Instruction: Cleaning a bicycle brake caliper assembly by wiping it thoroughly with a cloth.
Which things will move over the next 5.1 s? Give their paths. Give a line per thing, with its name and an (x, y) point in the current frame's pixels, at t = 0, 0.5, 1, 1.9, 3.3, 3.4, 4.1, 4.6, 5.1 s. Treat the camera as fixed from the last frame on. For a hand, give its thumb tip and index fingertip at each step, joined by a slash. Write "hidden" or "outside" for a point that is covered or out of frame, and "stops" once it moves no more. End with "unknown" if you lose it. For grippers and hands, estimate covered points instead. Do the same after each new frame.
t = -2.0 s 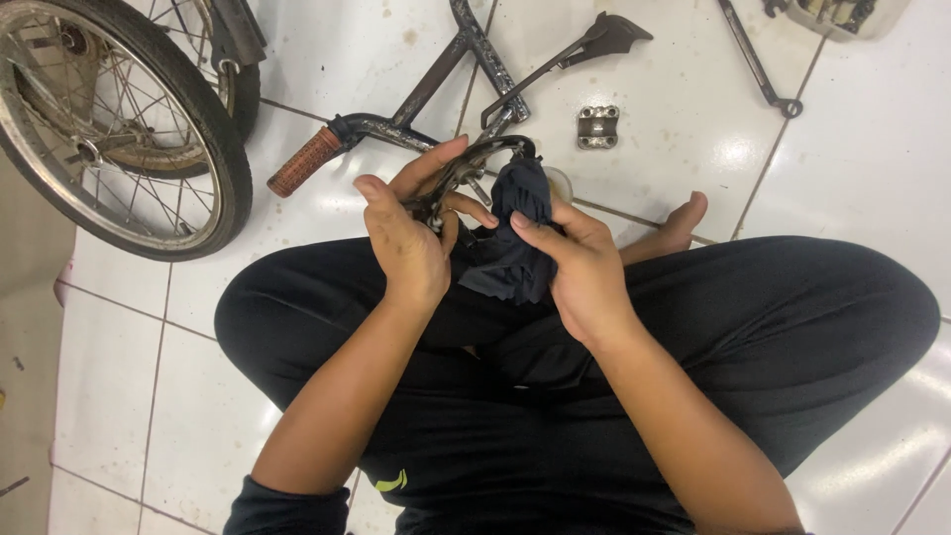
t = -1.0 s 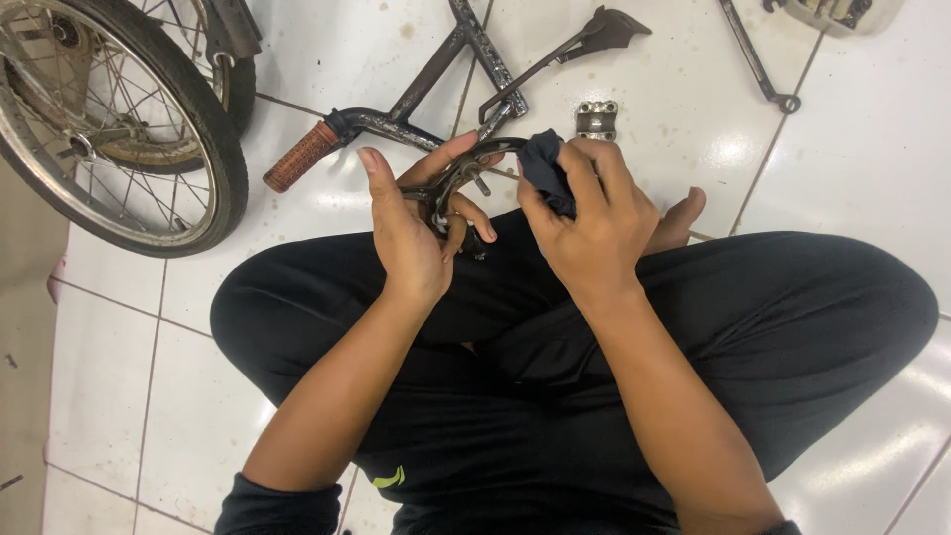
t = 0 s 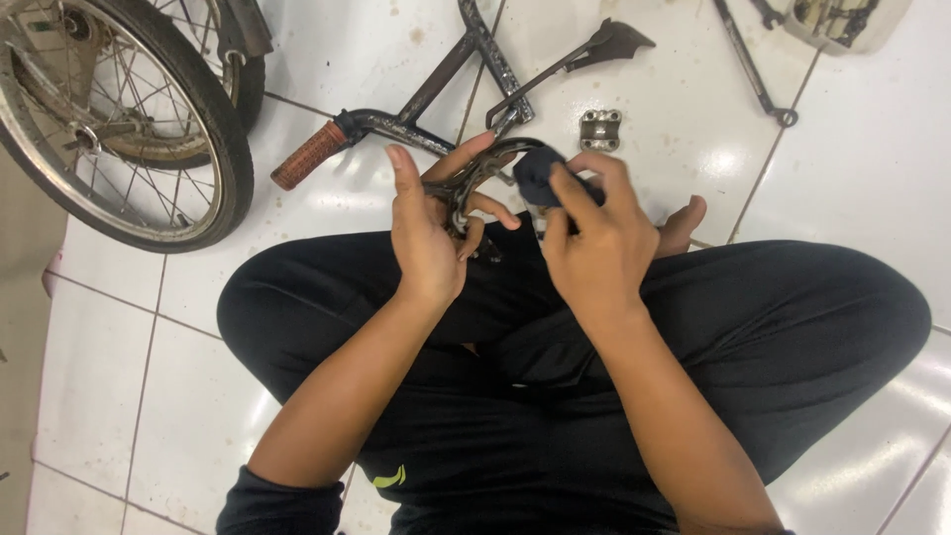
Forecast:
black metal brake caliper: (471, 180) (465, 178) (474, 194) (476, 192) (471, 178) (470, 182) (478, 190) (476, 176) (434, 152)
dark navy cloth: (545, 178) (551, 195) (544, 190) (579, 189) (571, 189) (540, 198) (532, 185) (524, 179) (576, 174)
left hand: (385, 153)/(485, 137) (374, 152)/(481, 137) (397, 162)/(491, 163) (386, 159)/(488, 163) (372, 146)/(481, 150) (374, 149)/(482, 152) (412, 165)/(500, 153) (390, 169)/(486, 145) (332, 146)/(414, 107)
right hand: (565, 189)/(545, 172) (552, 184)/(553, 172) (555, 200)/(550, 177) (598, 206)/(589, 190) (560, 190)/(572, 182) (542, 205)/(544, 188) (549, 202)/(537, 185) (539, 201)/(524, 181) (580, 182)/(577, 166)

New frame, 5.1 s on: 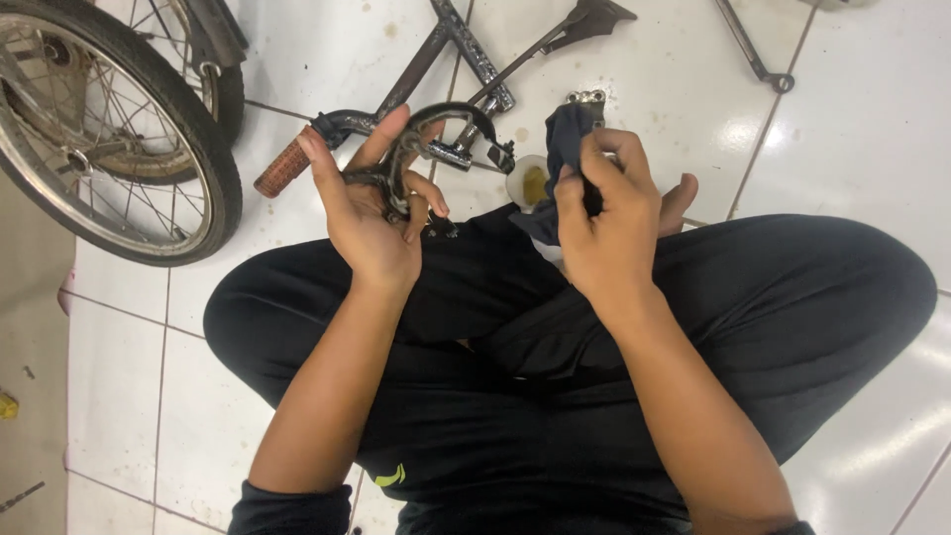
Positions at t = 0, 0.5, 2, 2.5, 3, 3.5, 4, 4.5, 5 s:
black metal brake caliper: (410, 155) (406, 153) (465, 176) (470, 175) (454, 163) (444, 149) (421, 141) (443, 151) (428, 149)
dark navy cloth: (562, 166) (512, 203) (488, 234) (489, 228) (449, 230) (443, 227) (474, 222) (470, 229) (464, 228)
left hand: (301, 157)/(387, 109) (298, 148)/(410, 110) (375, 150)/(482, 129) (378, 148)/(486, 136) (368, 156)/(463, 122) (345, 164)/(445, 110) (319, 170)/(420, 107) (329, 164)/(441, 116) (321, 162)/(428, 113)
right hand: (566, 174)/(562, 158) (521, 205)/(504, 202) (492, 234)/(480, 221) (502, 230)/(485, 217) (469, 254)/(455, 231) (465, 258)/(451, 227) (490, 249)/(482, 220) stops

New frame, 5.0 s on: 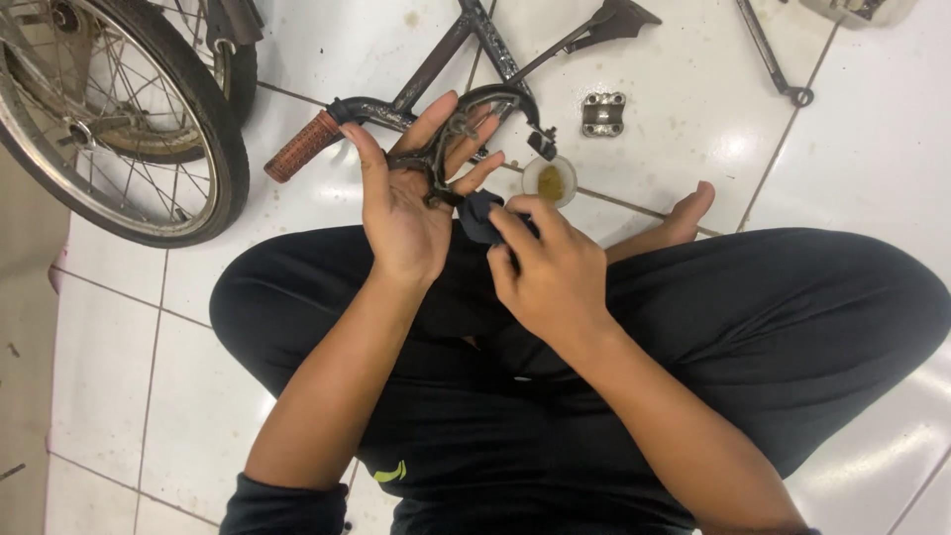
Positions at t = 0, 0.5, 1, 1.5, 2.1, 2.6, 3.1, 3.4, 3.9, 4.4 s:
black metal brake caliper: (453, 134) (417, 117) (437, 138) (473, 140) (483, 142) (484, 140) (479, 137) (479, 140) (464, 135) (490, 146)
dark navy cloth: (481, 217) (454, 234) (474, 236) (458, 232) (466, 252) (483, 215) (462, 240) (473, 262) (461, 234) (492, 237)
left hand: (345, 138)/(455, 97) (297, 136)/(407, 81) (325, 127)/(440, 97) (373, 142)/(479, 110) (405, 171)/(488, 122) (372, 161)/(478, 117) (417, 191)/(468, 119) (410, 174)/(461, 103) (358, 153)/(458, 100) (377, 150)/(495, 108)
right hand: (508, 241)/(498, 207) (477, 259)/(474, 220) (489, 248)/(483, 219) (439, 277)/(464, 238) (475, 241)/(455, 260) (472, 234)/(479, 246) (457, 249)/(451, 246) (469, 244)/(479, 274) (457, 256)/(461, 242) (498, 230)/(489, 238)

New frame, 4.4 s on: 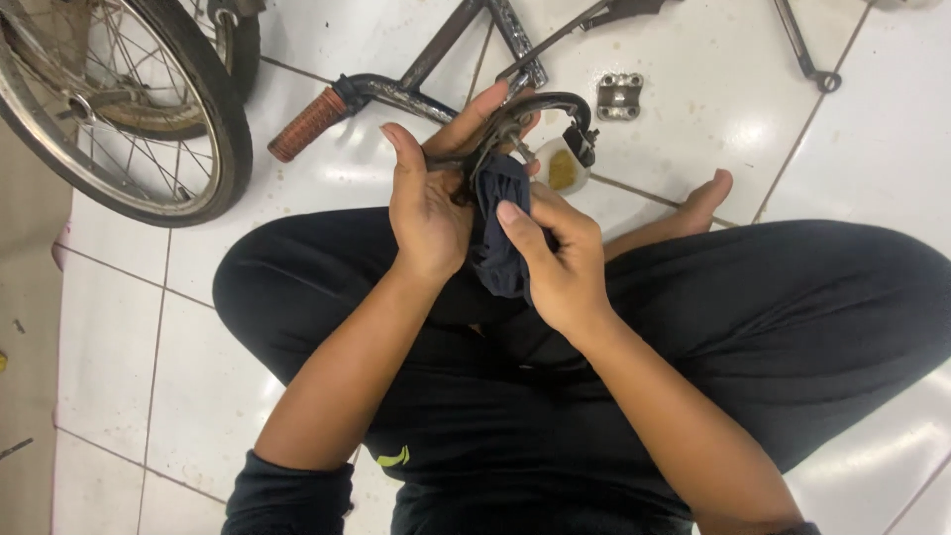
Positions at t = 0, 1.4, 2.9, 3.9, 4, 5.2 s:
black metal brake caliper: (501, 131) (491, 135) (440, 121) (481, 157) (480, 153) (465, 150)
dark navy cloth: (501, 226) (489, 223) (564, 165) (564, 156) (566, 158) (533, 150)
left hand: (384, 134)/(507, 91) (410, 117)/(494, 98) (459, 130)/(446, 92) (495, 163)/(481, 124) (495, 169)/(485, 123) (452, 168)/(490, 98)
right hand: (507, 219)/(498, 227) (491, 216)/(478, 222) (570, 172)/(569, 144) (541, 150)/(572, 122) (552, 155)/(571, 135) (534, 177)/(538, 144)

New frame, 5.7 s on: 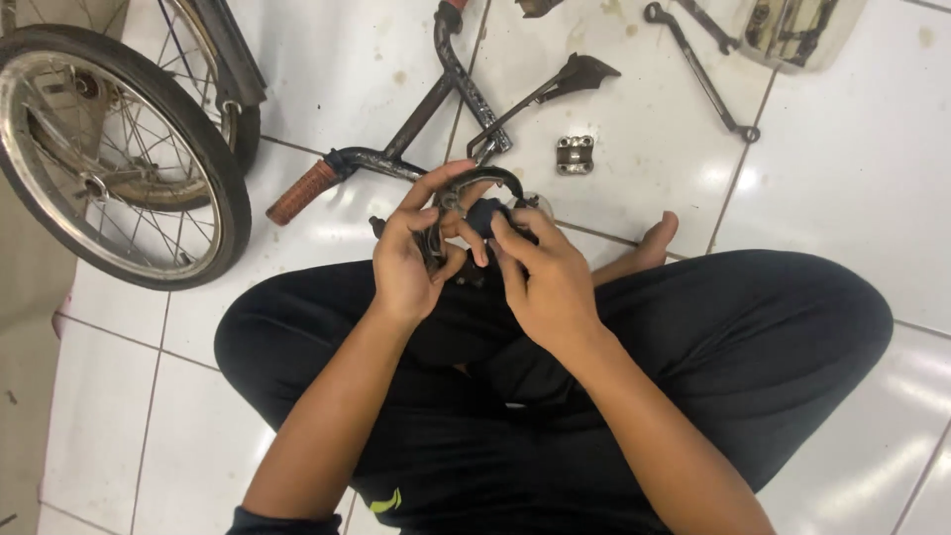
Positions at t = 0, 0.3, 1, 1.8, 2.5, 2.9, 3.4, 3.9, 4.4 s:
black metal brake caliper: (446, 201) (445, 200) (449, 196) (412, 185) (439, 201) (448, 203) (439, 193) (403, 184) (410, 192)
dark navy cloth: (489, 220) (513, 198) (506, 202) (494, 226) (517, 212) (502, 205) (509, 204) (500, 205) (510, 205)
left hand: (435, 213)/(467, 155) (431, 209)/(466, 152) (431, 211)/(468, 149) (393, 205)/(414, 136) (431, 226)/(458, 162) (437, 225)/(462, 165) (428, 218)/(450, 160) (389, 205)/(414, 136) (395, 216)/(423, 144)
right hand: (501, 241)/(492, 210) (513, 224)/(515, 185) (506, 223)/(509, 189) (491, 241)/(510, 194) (541, 220)/(529, 191) (515, 222)/(514, 192) (526, 224)/(518, 193) (519, 206)/(520, 171) (498, 217)/(516, 192)

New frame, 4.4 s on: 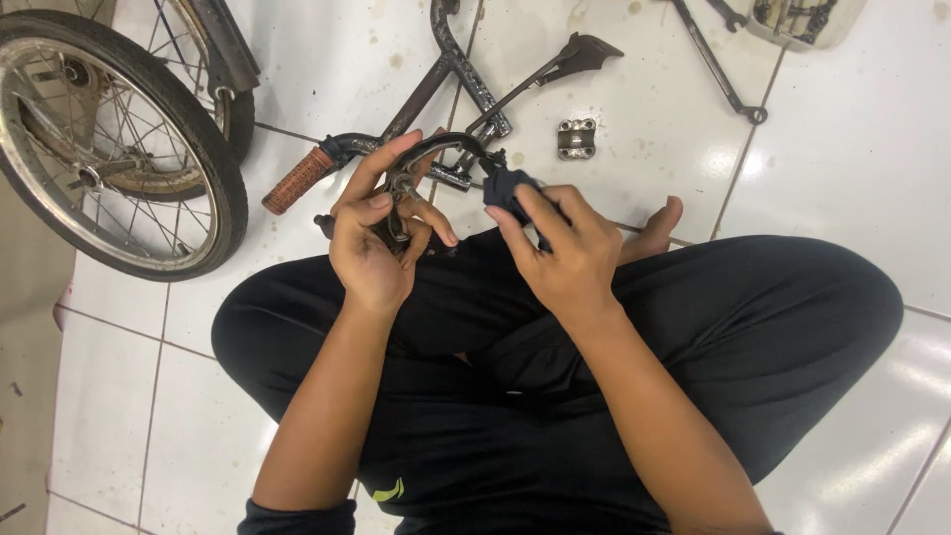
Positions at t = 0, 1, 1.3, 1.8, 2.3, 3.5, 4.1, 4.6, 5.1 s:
black metal brake caliper: (403, 183) (341, 164) (355, 163) (373, 160) (377, 168) (408, 185) (356, 167) (382, 171) (375, 179)
dark navy cloth: (508, 193) (545, 176) (492, 197) (495, 223) (498, 242) (501, 180) (546, 196) (482, 231) (474, 246)
left hand: (387, 208)/(415, 131) (311, 188)/(338, 107) (324, 187)/(359, 108) (349, 183)/(378, 102) (353, 190)/(384, 111) (398, 217)/(426, 140) (338, 195)/(362, 116) (362, 184)/(388, 111) (350, 190)/(396, 123)
right hand: (496, 206)/(514, 180) (526, 191)/(551, 155) (495, 225)/(521, 174) (499, 225)/(509, 184) (506, 218)/(497, 186) (527, 194)/(509, 174) (567, 196)/(566, 175) (457, 268)/(474, 202) (477, 277)/(469, 234)

